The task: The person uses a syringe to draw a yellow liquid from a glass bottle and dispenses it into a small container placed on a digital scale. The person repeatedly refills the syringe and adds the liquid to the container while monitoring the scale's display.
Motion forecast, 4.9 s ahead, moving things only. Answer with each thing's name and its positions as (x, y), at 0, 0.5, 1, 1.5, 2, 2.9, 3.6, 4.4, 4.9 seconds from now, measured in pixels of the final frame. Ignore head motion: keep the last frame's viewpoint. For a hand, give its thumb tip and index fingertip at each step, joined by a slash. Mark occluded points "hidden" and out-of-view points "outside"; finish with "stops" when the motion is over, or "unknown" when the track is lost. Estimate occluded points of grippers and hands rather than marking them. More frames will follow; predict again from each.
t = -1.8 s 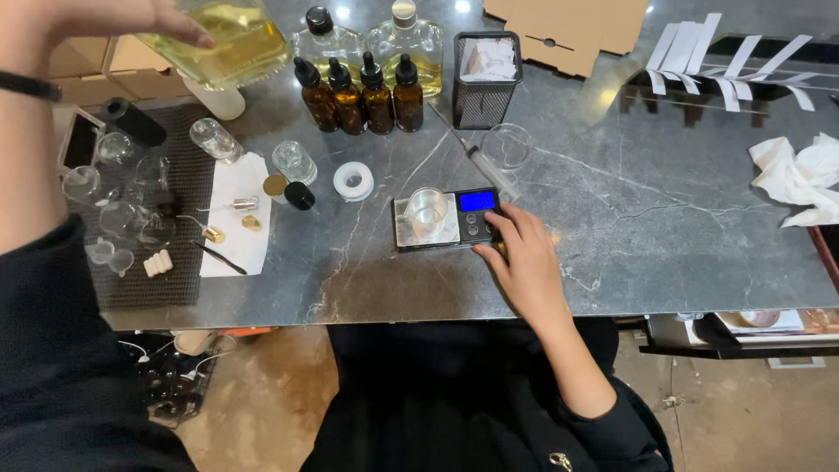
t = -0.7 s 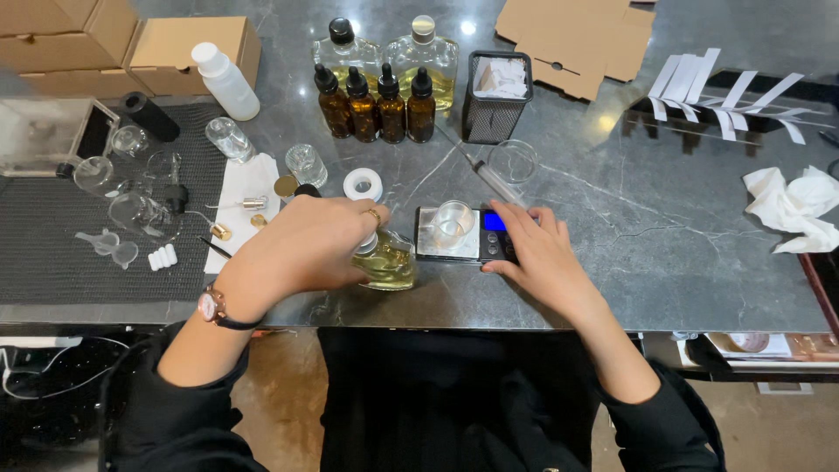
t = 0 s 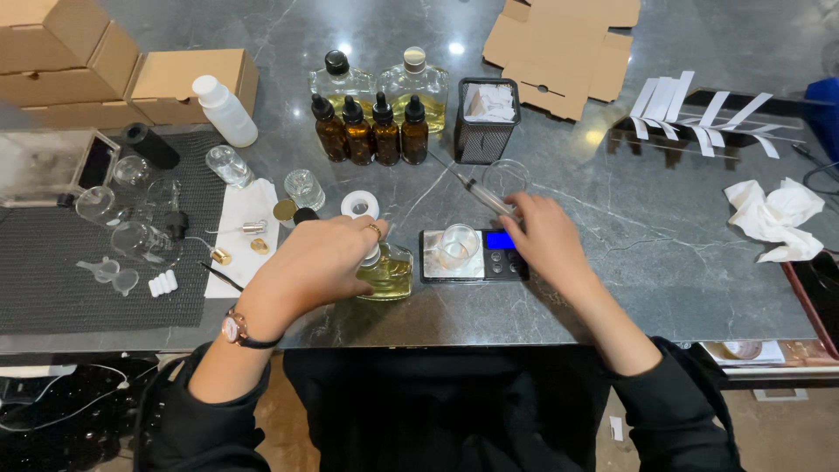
flat glass bottle of yellow liquid: (380, 271) (379, 268) (372, 266) (372, 266) (372, 266) (372, 266) (377, 268) (377, 247) (377, 245)
silver bottle cap: (368, 254) (368, 253) (366, 250) (312, 218) (313, 263) (321, 266) stops
clear syringe with long needle: (489, 199) (493, 201) (505, 192) (520, 183) (533, 181) (568, 169) (589, 173) (598, 168) (472, 169)
left hand: (363, 295)/(367, 246) (391, 291)/(399, 241) (385, 270)/(384, 232) (337, 227)/(316, 200) (324, 269)/(308, 247) (329, 274)/(316, 250) (422, 281)/(324, 253) (400, 288)/(334, 188) (355, 265)/(391, 226)
right hand: (503, 222)/(505, 207) (502, 219)/(511, 210) (518, 215)/(524, 200) (530, 205)/(541, 186) (565, 188)/(564, 173) (610, 172)/(618, 170) (655, 148)/(645, 147) (702, 129)/(652, 121) (583, 125)/(533, 148)

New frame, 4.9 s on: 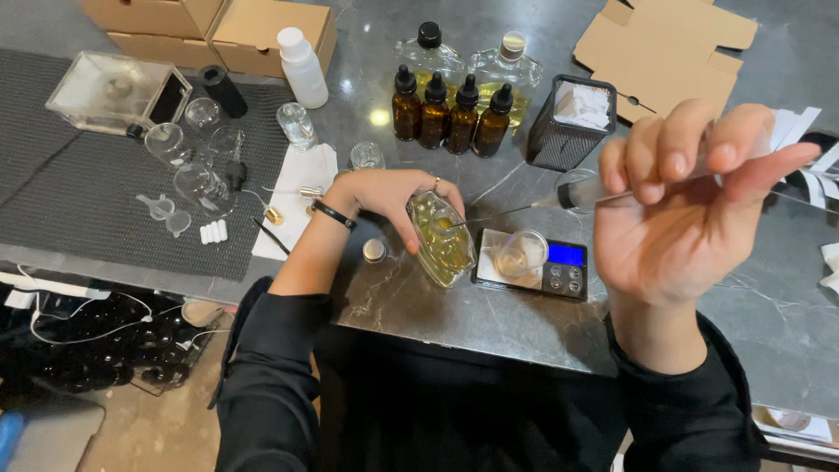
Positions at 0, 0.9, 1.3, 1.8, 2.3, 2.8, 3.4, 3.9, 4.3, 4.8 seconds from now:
clear syringe with long needle: (636, 184) (474, 161) (480, 165) (499, 163) (690, 201) (673, 158) (651, 149) (610, 166) (517, 148) (479, 162)
left hand: (418, 255)/(460, 221) (422, 255)/(466, 214) (422, 253)/(466, 211) (423, 256)/(466, 219) (423, 238)/(474, 218) (431, 236)/(471, 219) (422, 242)/(469, 220) (425, 254)/(468, 224) stops
right hand: (797, 155)/(709, 171) (497, 137)/(483, 180) (515, 136)/(492, 184) (547, 132)/(505, 177) (803, 165)/(773, 215) (730, 94)/(681, 151) (722, 98)/(655, 131) (704, 139)/(682, 164) (583, 111)/(539, 159) (519, 128)/(485, 179)

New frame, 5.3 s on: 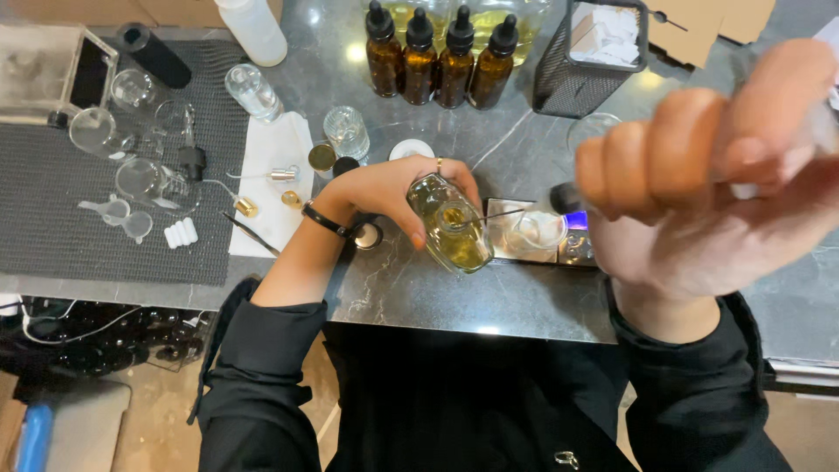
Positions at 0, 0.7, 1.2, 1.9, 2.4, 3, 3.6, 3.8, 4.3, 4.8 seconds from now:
clear syringe with long needle: (655, 181) (779, 120) (724, 134) (734, 174) (506, 187) (595, 175) outside (769, 148) (750, 138) (644, 171)
right hand: outside/(730, 182) outside/(753, 103) (751, 52)/(685, 111) outside/(838, 155) (539, 175)/(483, 211) (699, 141)/(576, 203) outside outside/(747, 155) outside/(712, 124) (762, 145)/(623, 199)

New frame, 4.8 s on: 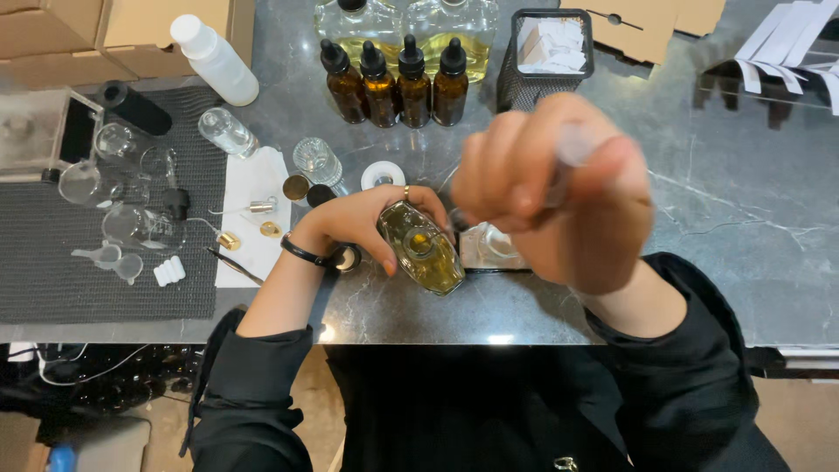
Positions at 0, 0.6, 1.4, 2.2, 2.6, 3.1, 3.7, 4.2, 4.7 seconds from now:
clear syringe with long needle: (531, 181) (481, 189) (644, 160) (621, 136) (464, 189) (416, 212) (627, 187) (622, 147) (611, 155)
right hand: (618, 150)/(524, 208) (519, 157)/(464, 207) (771, 99)/(653, 195) (784, 75)/(687, 70) (507, 157)/(469, 194) (427, 196)/(414, 228) (805, 147)/(710, 96) (673, 49)/(562, 102) (701, 61)/(565, 114)

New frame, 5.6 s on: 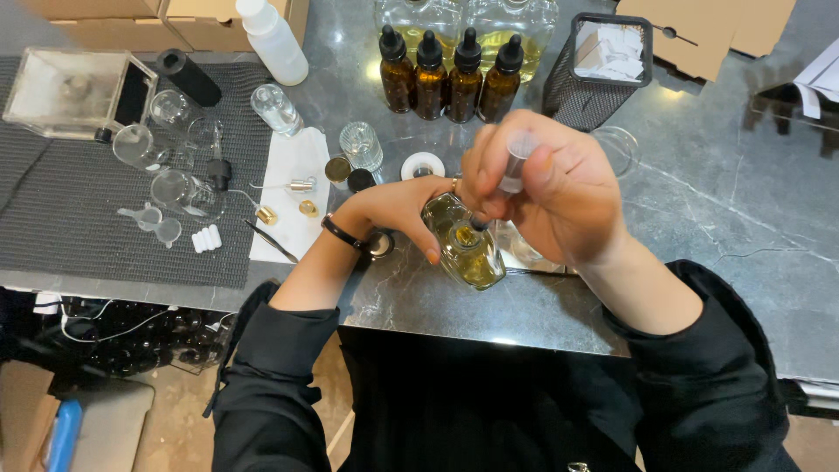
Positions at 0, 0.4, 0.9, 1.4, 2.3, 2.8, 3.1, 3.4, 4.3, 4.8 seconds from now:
clear syringe with long needle: (505, 182) (511, 181) (735, 212) (712, 150) (606, 180) (526, 189) (572, 186) (698, 179) (676, 157) (670, 170)
right hand: (531, 157)/(489, 189) (547, 157)/(500, 197) outside (762, 52)/(663, 118) (730, 136)/(600, 186) (584, 154)/(515, 208) (676, 151)/(563, 206) outside/(743, 213) (734, 62)/(632, 91) (830, 144)/(694, 179)

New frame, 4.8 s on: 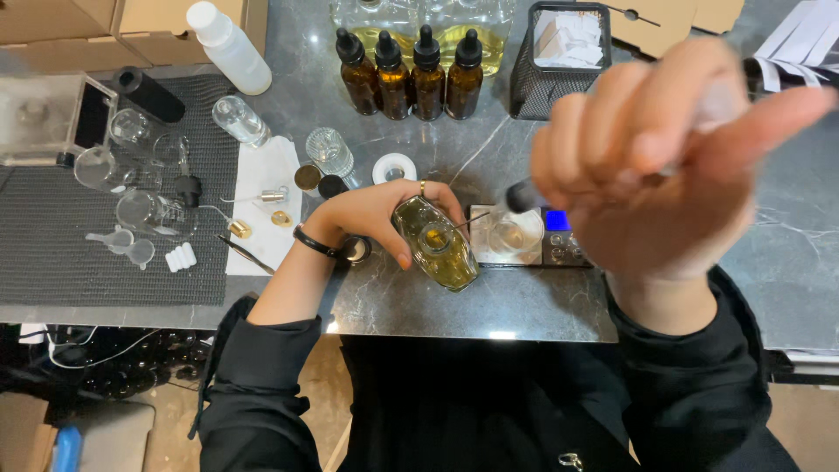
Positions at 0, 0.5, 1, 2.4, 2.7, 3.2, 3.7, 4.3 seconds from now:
clear syringe with long needle: (610, 157) (484, 193) (645, 187) (659, 132) (571, 174) (463, 195) (505, 200) (619, 242)
right hand: (756, 121)/(635, 165) (531, 158)/(474, 214) outside/(714, 184) outside/(714, 72) (722, 135)/(583, 166) (490, 178)/(451, 219) (588, 180)/(501, 226) outside/(658, 270)

